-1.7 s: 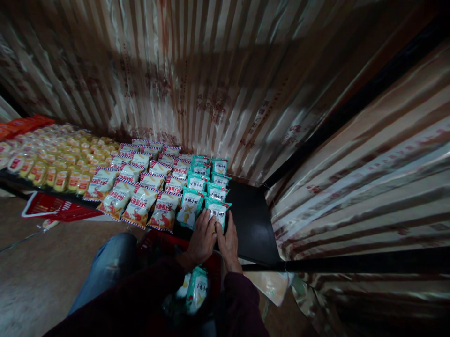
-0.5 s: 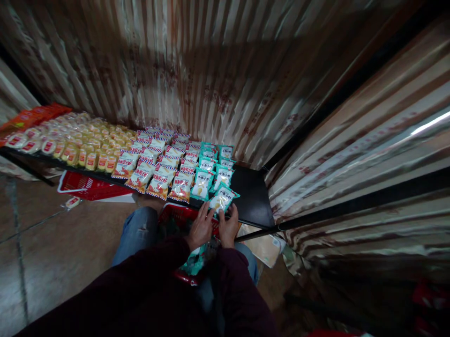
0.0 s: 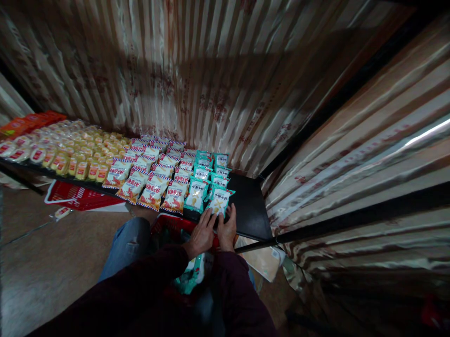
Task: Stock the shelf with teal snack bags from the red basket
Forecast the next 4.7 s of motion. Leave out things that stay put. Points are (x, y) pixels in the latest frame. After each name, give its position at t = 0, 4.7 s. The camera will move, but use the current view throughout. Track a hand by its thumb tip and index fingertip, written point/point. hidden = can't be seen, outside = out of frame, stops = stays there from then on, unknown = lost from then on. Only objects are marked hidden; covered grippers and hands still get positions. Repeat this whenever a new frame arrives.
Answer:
left hand: (209, 232)/(218, 215) (178, 255)/(179, 250)

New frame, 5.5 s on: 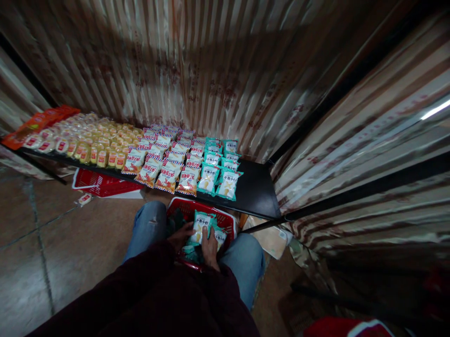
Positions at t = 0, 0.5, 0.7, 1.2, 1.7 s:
teal snack bag: (202, 227) (207, 225) (211, 224) (231, 219) (250, 207)
left hand: (197, 232)/(198, 225) (205, 229)/(206, 225) (208, 227)/(208, 218) (228, 224)/(227, 212) (243, 213)/(240, 203)
right hand: (206, 228)/(208, 225) (214, 228)/(213, 225) (218, 227)/(217, 223) (239, 224)/(237, 219) (260, 212)/(256, 209)

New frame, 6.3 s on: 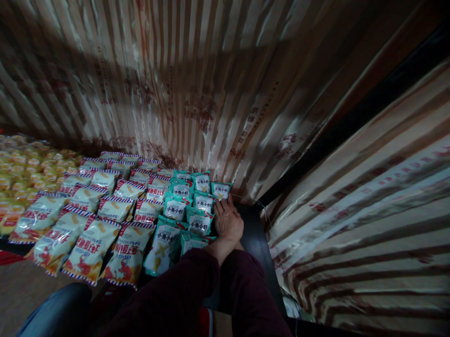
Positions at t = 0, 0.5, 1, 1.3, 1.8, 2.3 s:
teal snack bag: (193, 245) (193, 245) (193, 245) (193, 245) (194, 255) (194, 252)

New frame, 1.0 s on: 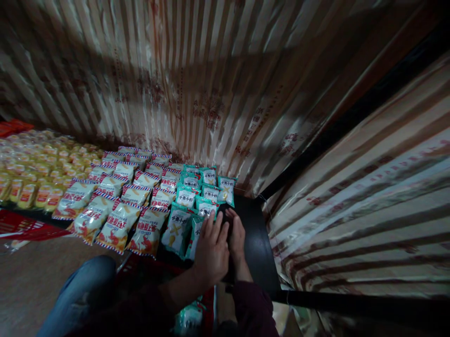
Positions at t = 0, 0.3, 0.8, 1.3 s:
teal snack bag: (196, 236) (196, 236) (206, 231) (205, 229)
left hand: (227, 242)/(230, 222) (212, 243)/(212, 221) (211, 242)/(210, 220) (208, 240)/(209, 219)
right hand: (235, 218)/(227, 209) (224, 213)/(222, 202) (218, 209)/(217, 201) (217, 209)/(215, 201)

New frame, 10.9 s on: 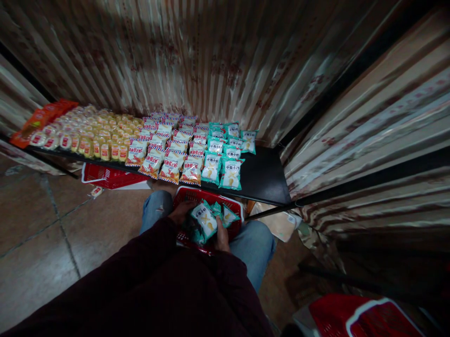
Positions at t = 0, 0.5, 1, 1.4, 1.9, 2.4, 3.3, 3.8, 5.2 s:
teal snack bag: (204, 221) (207, 215) (205, 218) (208, 218) (210, 216) (205, 213) (203, 216) (205, 216) (217, 210)
left hand: (198, 204)/(198, 203) (196, 199)/(202, 204) (204, 201)/(204, 203) (206, 202)/(204, 200) (210, 216)/(207, 207) (212, 221)/(205, 209) (204, 216)/(206, 209) (203, 218)/(205, 208) (211, 221)/(213, 209)

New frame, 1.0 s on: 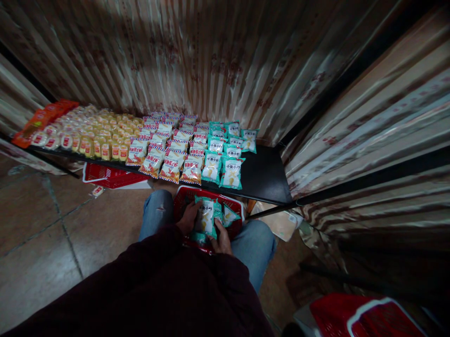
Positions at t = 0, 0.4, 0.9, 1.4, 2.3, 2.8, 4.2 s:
teal snack bag: (205, 217) (209, 217) (210, 216) (205, 212) (204, 216) (205, 215) (218, 209)
left hand: (205, 201)/(204, 202) (207, 201)/(204, 199) (210, 216)/(207, 206) (213, 220)/(205, 209) (204, 216)/(206, 208) (204, 217)/(205, 208) (212, 220)/(213, 209)
right hand: (210, 230)/(212, 220) (209, 237)/(212, 221) (218, 219)/(214, 211) (213, 219)/(212, 213) (215, 218)/(213, 213) (213, 218)/(212, 211) (218, 218)/(222, 209)

